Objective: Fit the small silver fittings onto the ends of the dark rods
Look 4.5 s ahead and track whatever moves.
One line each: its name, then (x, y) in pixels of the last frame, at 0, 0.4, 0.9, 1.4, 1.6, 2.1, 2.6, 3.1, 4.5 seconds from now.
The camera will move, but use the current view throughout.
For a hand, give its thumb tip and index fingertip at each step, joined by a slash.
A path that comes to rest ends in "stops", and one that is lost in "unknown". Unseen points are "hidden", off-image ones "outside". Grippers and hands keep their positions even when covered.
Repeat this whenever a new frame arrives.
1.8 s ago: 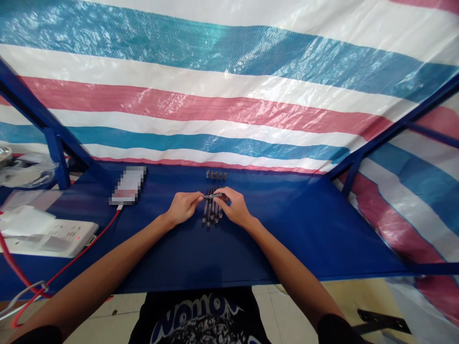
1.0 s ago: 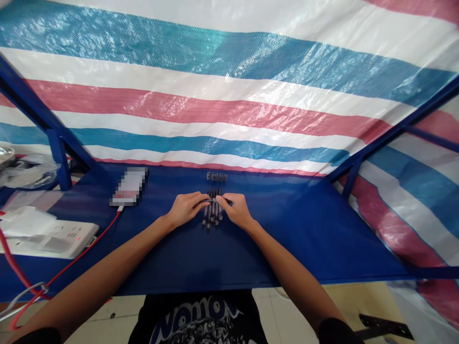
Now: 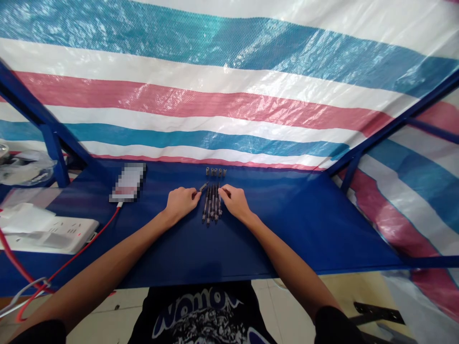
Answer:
dark rod: (199, 193) (198, 203) (197, 206) stops
dark rod: (206, 204) (206, 204) (206, 204) (206, 203) (204, 199) (205, 196) (208, 193) (205, 186) (207, 188)
small silver fitting: (225, 172) (225, 172) (225, 172) (225, 172) (225, 172) (225, 172) (225, 172) (225, 172) (222, 184)
left hand: (200, 191)/(193, 199) (203, 192)/(194, 201) (209, 196)/(197, 203) (209, 201)/(201, 204) (207, 202)/(201, 204) (208, 201)/(201, 205) (207, 195)/(206, 194) (202, 189)/(201, 191) (202, 192)/(207, 189)
right hand: (220, 188)/(220, 195) (220, 189)/(220, 197) (220, 190)/(220, 198) (219, 191)/(219, 198) (219, 191)/(218, 198) (220, 190)/(218, 195) (217, 190)/(216, 191) (228, 179)/(225, 178) (223, 184)/(223, 182)

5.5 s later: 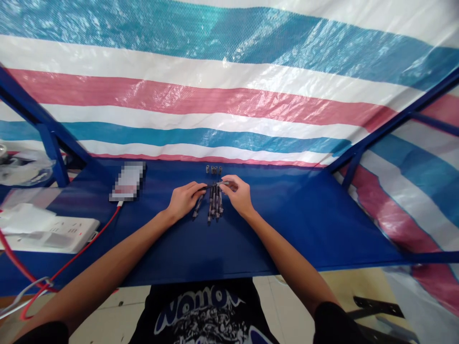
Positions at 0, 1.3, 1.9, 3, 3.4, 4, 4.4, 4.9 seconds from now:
right hand: (222, 185)/(222, 180) (223, 185)/(219, 183) (222, 183)/(220, 186) (221, 187)/(218, 185) (220, 188)/(218, 185) (218, 190)/(216, 187) (218, 191)/(215, 190) (218, 192)/(215, 191)

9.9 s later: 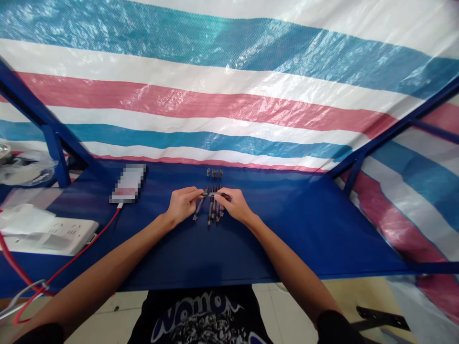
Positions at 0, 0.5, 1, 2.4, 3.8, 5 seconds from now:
dark rod: (210, 194) (209, 199) (211, 195) (212, 196) (201, 199) (204, 200)
left hand: (200, 193)/(205, 193) (204, 197)/(208, 196) (204, 195)/(206, 194) (203, 196)/(207, 195) (200, 198)/(202, 189) (212, 229)/(197, 221)
right hand: (215, 196)/(216, 202) (210, 198)/(214, 204) (216, 194)/(215, 196) (218, 194)/(223, 203) (219, 194)/(217, 194) (213, 202)/(209, 192)

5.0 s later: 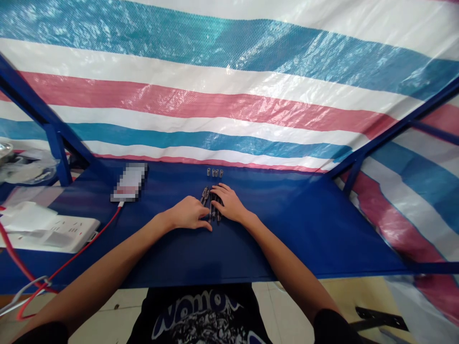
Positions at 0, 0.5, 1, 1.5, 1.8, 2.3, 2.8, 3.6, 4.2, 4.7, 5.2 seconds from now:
dark rod: (212, 209) (212, 209) (212, 208) (216, 203) (219, 196) (214, 192) (210, 193) (204, 189) (208, 190) stops
small silver fitting: (222, 173) (222, 173) (222, 173) (222, 173) (222, 173) (222, 173) (222, 173) (225, 175) (223, 183) (219, 186) (217, 187)
left hand: (212, 228)/(197, 220) (214, 229)/(199, 223) (214, 228)/(200, 223) (214, 220)/(200, 214) (207, 198)/(205, 199) (205, 194)/(206, 195) (207, 197)/(208, 192) (203, 190)/(202, 191) (204, 193)/(206, 190) stops
right hand: (213, 201)/(209, 192) (212, 202)/(207, 189) (215, 201)/(207, 188) (218, 187)/(221, 176) (228, 180)/(231, 175) (229, 177)/(226, 179) (215, 187)/(220, 201) (225, 176)/(222, 174) (226, 183)/(224, 183) (225, 185)/(221, 184) (224, 185)/(220, 185)

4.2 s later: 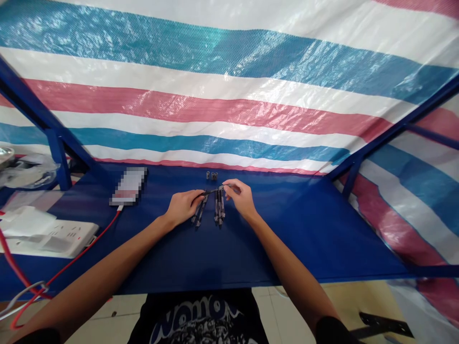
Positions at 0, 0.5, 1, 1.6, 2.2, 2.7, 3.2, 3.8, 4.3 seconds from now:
small silver fitting: (222, 186) (218, 189) (216, 190) (215, 191) (214, 196) hidden hidden hidden hidden
right hand: (225, 187)/(223, 186) (224, 188)/(220, 187) (223, 188)/(219, 188) (221, 191)/(218, 189) (218, 195)/(214, 194) (217, 199)/(213, 200) (217, 196)/(214, 194) (217, 197)/(215, 195) (219, 196)/(218, 196)

